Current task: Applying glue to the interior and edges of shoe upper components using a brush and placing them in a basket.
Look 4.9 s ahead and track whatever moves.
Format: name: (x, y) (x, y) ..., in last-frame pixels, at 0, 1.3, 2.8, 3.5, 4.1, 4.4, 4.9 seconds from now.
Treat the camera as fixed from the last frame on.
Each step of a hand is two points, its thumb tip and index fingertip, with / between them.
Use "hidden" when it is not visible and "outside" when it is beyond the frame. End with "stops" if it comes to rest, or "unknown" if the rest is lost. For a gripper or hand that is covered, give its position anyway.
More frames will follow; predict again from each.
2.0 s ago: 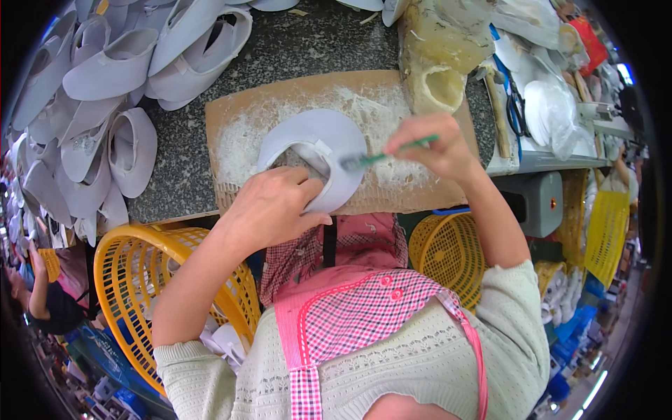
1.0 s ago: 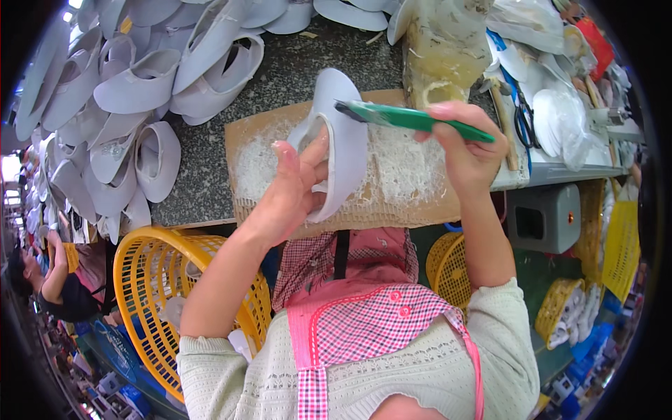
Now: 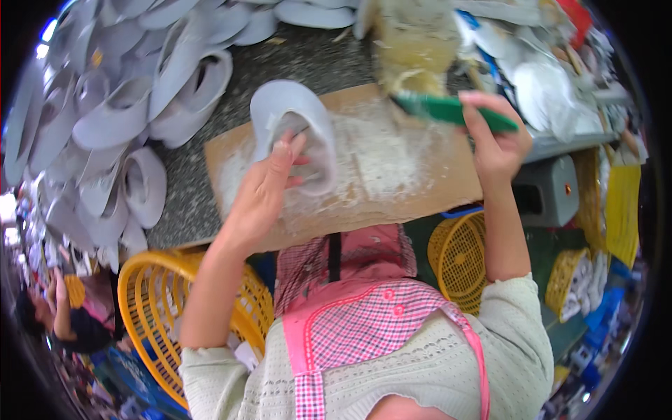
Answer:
green glue brush: (454, 111) (382, 165) (440, 127) (445, 147) (451, 118) (476, 136) (368, 137)
white shoe upper: (295, 134) (318, 145) (350, 147) (303, 127) (293, 111) (306, 159) (326, 166)
left hand: (283, 145)/(308, 139) (232, 101)/(312, 94) (315, 174)/(321, 156) (256, 118)/(264, 100) (242, 105)/(256, 83) (329, 228)/(338, 208) (328, 249)/(332, 231)
right hand: (457, 109)/(457, 98) (394, 170)/(388, 164) (452, 128)/(448, 119) (462, 142)/(459, 132) (450, 128)/(450, 116) (490, 125)/(486, 118) (369, 150)/(363, 143)

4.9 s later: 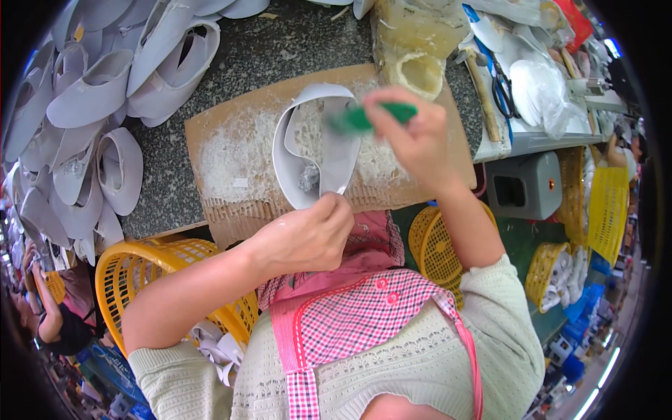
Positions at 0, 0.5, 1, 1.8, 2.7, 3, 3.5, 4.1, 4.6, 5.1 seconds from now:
green glue brush: (370, 117) (315, 157) (316, 183) (323, 175) (402, 170) (400, 165) (430, 154) (356, 170) (424, 140) (444, 84)
white shoe upper: (316, 147) (305, 159) (307, 159) (304, 156) hidden hidden hidden hidden hidden hidden
white shoe upper: hidden hidden hidden hidden hidden hidden (207, 319) (201, 324) (122, 323) (413, 192)
left hand: (320, 237)/(325, 217) (292, 227)/(299, 206) (292, 232)/(297, 214) (289, 227)/(294, 212) unknown
right hand: (370, 130)/(363, 123) (324, 164)/(311, 159) (335, 184)/(319, 186) (346, 179)/(332, 181) (422, 154)/(415, 148) (419, 150)/(413, 145) (453, 140)/(445, 132) (391, 142)/(368, 138) (460, 122)/(443, 116) (465, 75)/(464, 70)

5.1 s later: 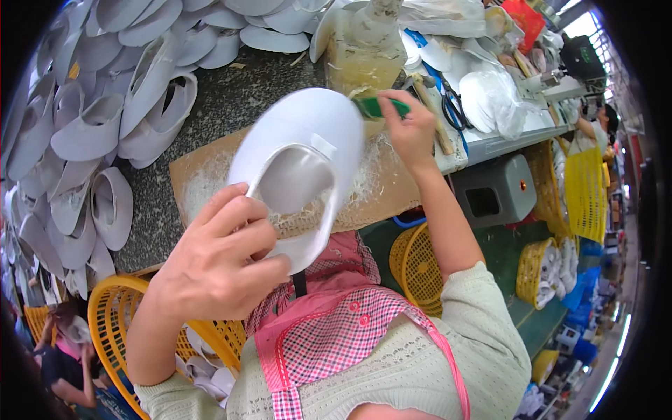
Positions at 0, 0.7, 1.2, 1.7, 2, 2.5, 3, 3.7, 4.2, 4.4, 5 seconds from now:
green glue brush: (380, 107) (315, 164) (266, 139) (388, 106) (418, 116) (315, 208) (326, 200) (411, 137) (362, 126) (361, 155) (319, 191)
white shoe upper: (298, 173) (226, 192) (224, 181) (226, 100) (251, 149) (229, 157) (235, 150) (289, 134) (300, 137) (297, 128) (253, 150)
left hand: (264, 270)/(267, 261) (245, 240)/(247, 209) (260, 240)/(246, 217) (211, 191)/(206, 174) (250, 189)/(246, 164) (181, 170)/(241, 163) (181, 163)/(234, 156) (268, 196)/(281, 166) (237, 107)/(279, 116) (201, 108)/(274, 112) (118, 199)/(212, 149)
right hand: (397, 94)/(396, 91) (335, 152)/(326, 143) (281, 141)/(269, 134) (398, 102)/(392, 93) (431, 108)/(427, 101) (322, 189)/(310, 185) (342, 201)/(334, 195) (427, 131)/(424, 122) (372, 144)/(374, 130) (375, 155)/(373, 145) (330, 181)/(324, 168)

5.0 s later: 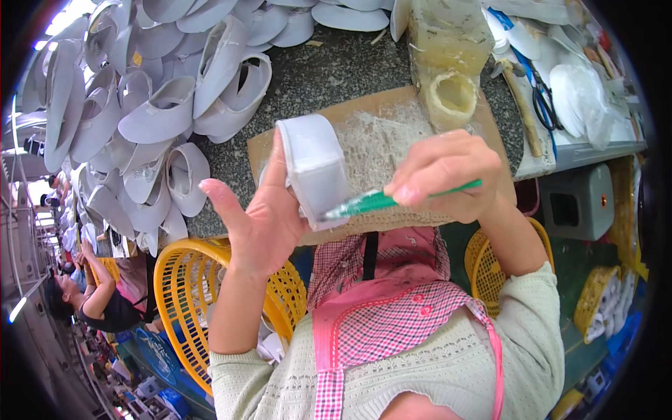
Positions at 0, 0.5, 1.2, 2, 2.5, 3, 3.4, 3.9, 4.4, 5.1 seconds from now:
green glue brush: (397, 198) (403, 192) (402, 202) (383, 200) (502, 94) (485, 101) (477, 158) (421, 178) (492, 148) (417, 172)
white shoe upper: (314, 170) (343, 156) (323, 167) (340, 178) (397, 163) (317, 128) (351, 139) (366, 140) (368, 148) (354, 158)
left hand: (186, 186)/(291, 133) (270, 96)/(345, 105) (266, 169)/(264, 162) (299, 221)/(295, 218) (364, 178)/(387, 146) (272, 144)/(277, 122) (293, 134)/(301, 124) (335, 131)/(341, 115) (384, 231)/(388, 215) (361, 227)/(371, 199)
right hand: (411, 187)/(405, 175) (414, 189)/(410, 181) (418, 199)/(417, 189) (396, 213)/(387, 207) (488, 102)/(485, 92) (493, 112)/(490, 100) (489, 157)/(488, 145) (440, 175)/(437, 163) (506, 137)/(501, 126) (416, 159)/(412, 153)

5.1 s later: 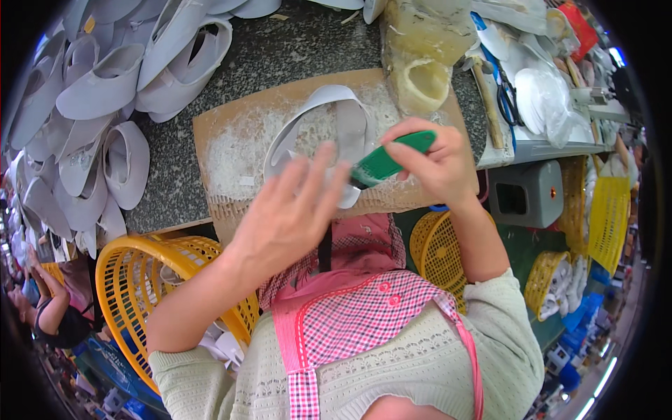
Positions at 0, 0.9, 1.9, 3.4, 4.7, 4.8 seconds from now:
green glue brush: (391, 159) (354, 162) (409, 196) (417, 150) (381, 149) (371, 133)
white shoe upper: (318, 142) (312, 160) (288, 79) hidden hidden hidden
white shoe upper: hidden hidden hidden (159, 330) (308, 158) (307, 158)
left hand: (325, 218)/(337, 187) (300, 233)/(305, 217) (238, 87)/(241, 86) (165, 311)/(159, 305) (317, 215)/(305, 187) (318, 216)/(308, 188)
right hand: (391, 145)/(385, 139) (357, 181)/(345, 180) (415, 178)/(411, 170) (445, 143)/(437, 133) (414, 138)/(409, 128) (386, 140)/(378, 130)

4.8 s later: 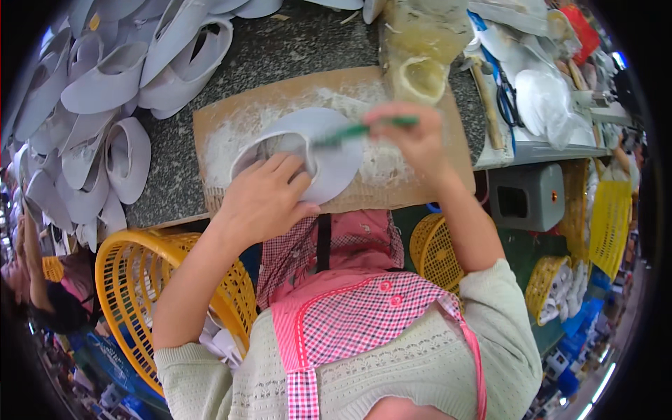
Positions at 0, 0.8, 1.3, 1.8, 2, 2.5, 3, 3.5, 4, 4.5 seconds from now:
green glue brush: (362, 130) (443, 93) (430, 122) (353, 139) (378, 173) (492, 108) (367, 186) (393, 120) (389, 185) (367, 201)
white shoe upper: (300, 155) (299, 119) (310, 123) (278, 124) (279, 125) (312, 126) (304, 134) (320, 142) (310, 148) (302, 147)
left hand: (311, 211)/(301, 184) (282, 168)/(288, 143) (264, 98)/(301, 114) (207, 112)/(276, 109) (234, 104)/(284, 111) (291, 190)/(293, 178) (245, 101)/(316, 115) (236, 92)/(328, 108) (266, 175)/(252, 161) (253, 192)/(233, 167)
right hand: (376, 137)/(369, 128) (461, 92)/(459, 79) (452, 116)/(449, 102) (361, 148)/(354, 138) (391, 173)/(386, 162) (509, 113)/(508, 103) (382, 177)/(380, 167) (405, 134)/(407, 124) (396, 189)/(398, 178) (371, 203)/(367, 193)

